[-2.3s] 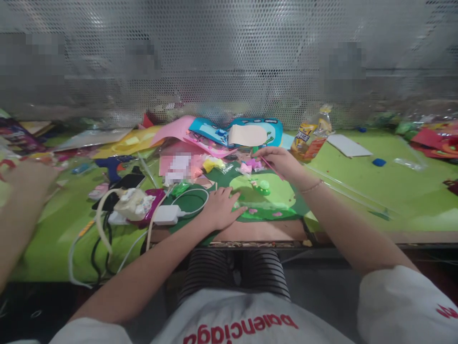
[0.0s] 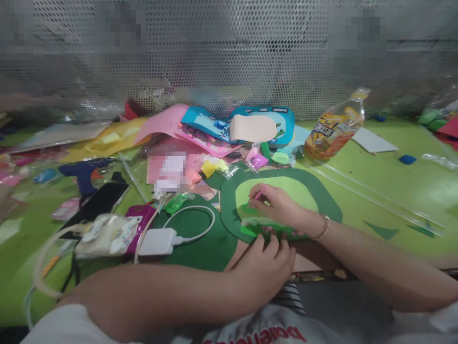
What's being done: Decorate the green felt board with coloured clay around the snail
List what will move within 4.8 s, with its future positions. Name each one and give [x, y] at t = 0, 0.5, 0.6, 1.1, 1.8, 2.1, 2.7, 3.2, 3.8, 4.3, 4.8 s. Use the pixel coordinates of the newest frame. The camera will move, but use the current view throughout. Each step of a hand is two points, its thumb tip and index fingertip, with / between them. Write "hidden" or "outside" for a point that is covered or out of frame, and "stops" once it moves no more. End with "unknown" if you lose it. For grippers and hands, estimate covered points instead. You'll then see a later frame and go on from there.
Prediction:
pink clay sculpting tool: [257, 195] [255, 196] [256, 197] [253, 200] [256, 188] [259, 193] [255, 191] [251, 190] stops
right hand: [252, 201]/[253, 202] [252, 201]/[251, 202] [253, 202]/[252, 202] [253, 202]/[251, 210] [261, 197]/[248, 181] [260, 198]/[252, 196] [254, 189]/[251, 187] [249, 186]/[242, 178] [247, 186]/[241, 185] [246, 188]/[237, 181] [246, 186]/[237, 180]

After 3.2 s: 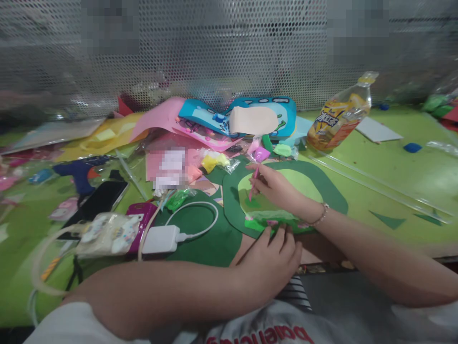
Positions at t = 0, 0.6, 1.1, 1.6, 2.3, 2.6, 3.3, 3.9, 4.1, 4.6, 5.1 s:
pink clay sculpting tool: [254, 183] [252, 184] [251, 182] [251, 183] [259, 188] [258, 189] [255, 188] [264, 178] [261, 186] [272, 192] [264, 190]
right hand: [252, 180]/[245, 172] [250, 180]/[243, 179] [248, 181]/[239, 175] [249, 180]/[239, 173] [260, 183]/[252, 185] [259, 184]/[251, 186] [258, 182]/[250, 184] [268, 172]/[257, 172] [265, 178]/[252, 179] [272, 182]/[260, 182] [270, 186]/[259, 182]

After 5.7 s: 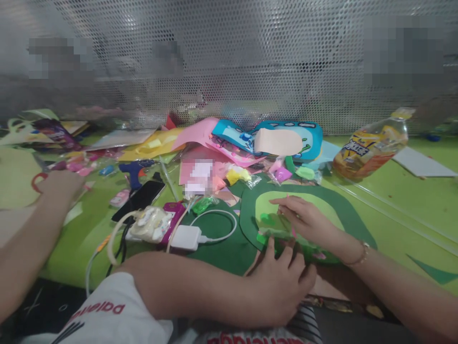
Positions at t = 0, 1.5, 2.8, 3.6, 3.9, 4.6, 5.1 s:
pink clay sculpting tool: [281, 214] [281, 215] [271, 213] [285, 199] [288, 192] [288, 198] [287, 192]
right hand: [283, 209]/[271, 205] [291, 213]/[275, 209] [276, 211]/[268, 213] [288, 195]/[282, 196] [296, 188]/[289, 186] [285, 204]/[279, 187] [289, 199]/[283, 184]

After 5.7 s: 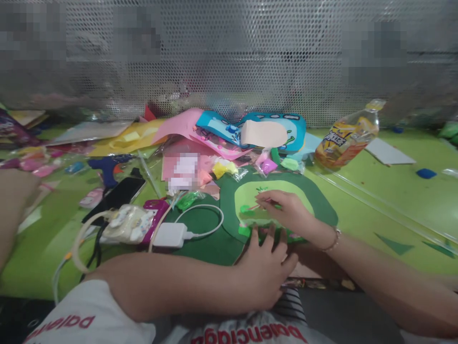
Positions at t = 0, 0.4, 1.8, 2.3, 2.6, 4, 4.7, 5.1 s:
pink clay sculpting tool: [260, 205] [260, 207] [259, 212] [257, 210] [262, 204] [249, 197] [245, 199] [244, 200]
right hand: [261, 203]/[255, 203] [261, 203]/[254, 204] [261, 210]/[253, 211] [261, 212]/[257, 217] [266, 205]/[260, 207] [245, 191]/[241, 196] [244, 192]/[238, 195] [243, 192]/[237, 195]

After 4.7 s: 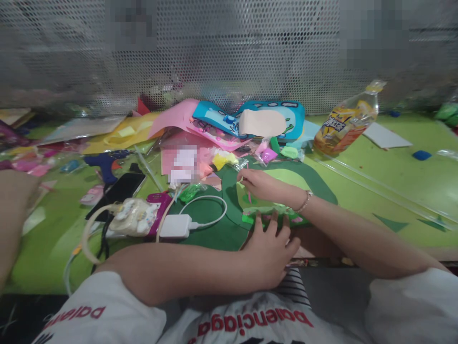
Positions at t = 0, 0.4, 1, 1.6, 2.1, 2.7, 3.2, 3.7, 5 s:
pink clay sculpting tool: [247, 188] [246, 189] [253, 183] [250, 185] [250, 186] [256, 183] [254, 194] stops
right hand: [245, 181]/[240, 185] [245, 182]/[239, 185] [252, 183]/[244, 182] [250, 185]/[242, 182] [250, 185]/[242, 183] [257, 176]/[250, 177] [254, 188]/[247, 188] [254, 190]/[247, 190] [255, 191]/[248, 193]

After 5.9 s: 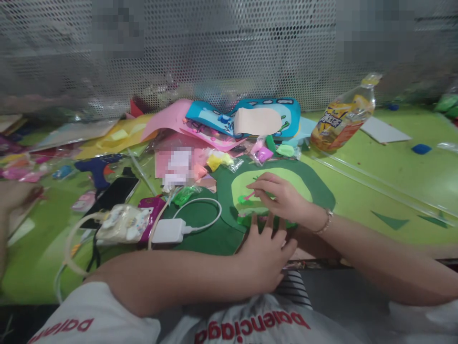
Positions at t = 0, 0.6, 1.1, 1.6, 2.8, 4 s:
right hand: [259, 191]/[246, 190] [260, 187]/[251, 187] [265, 183]/[255, 182] [261, 186]/[254, 187] stops

